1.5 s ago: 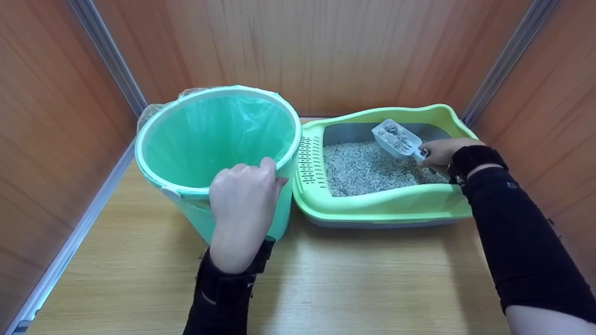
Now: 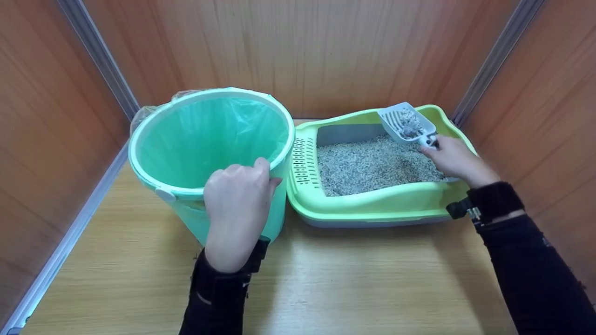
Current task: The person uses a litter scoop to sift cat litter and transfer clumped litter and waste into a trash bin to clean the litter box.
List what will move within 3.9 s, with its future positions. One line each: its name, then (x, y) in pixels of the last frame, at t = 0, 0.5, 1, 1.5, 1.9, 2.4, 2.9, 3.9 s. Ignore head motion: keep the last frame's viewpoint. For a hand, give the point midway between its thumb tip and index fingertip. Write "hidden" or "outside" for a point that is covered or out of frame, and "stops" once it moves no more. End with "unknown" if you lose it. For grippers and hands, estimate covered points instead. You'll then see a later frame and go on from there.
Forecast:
gray litter clump: (409, 131) (409, 136) (398, 142) hidden hidden hidden (406, 138) hidden

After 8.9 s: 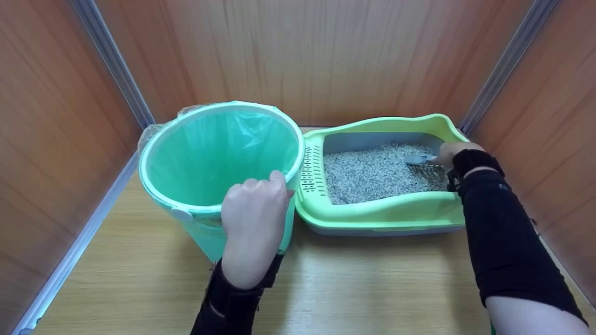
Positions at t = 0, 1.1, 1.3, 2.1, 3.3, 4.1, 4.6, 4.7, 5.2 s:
pale blue slotted litter scoop: (421, 160) hidden hidden (417, 146) (384, 150) (390, 121) (419, 104) (420, 108) (422, 121)
gray litter clump: hidden hidden hidden hidden (373, 144) (382, 116) (422, 98) (424, 102) (422, 117)

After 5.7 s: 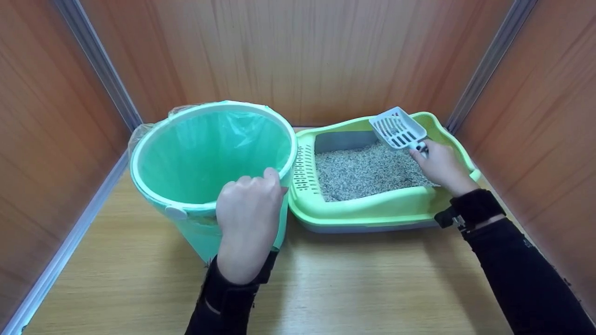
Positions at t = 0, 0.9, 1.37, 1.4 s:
pale blue slotted litter scoop: (399, 129) (400, 134) (375, 109) (371, 105)
right hand: (409, 151) (411, 154) (391, 129) (391, 129)

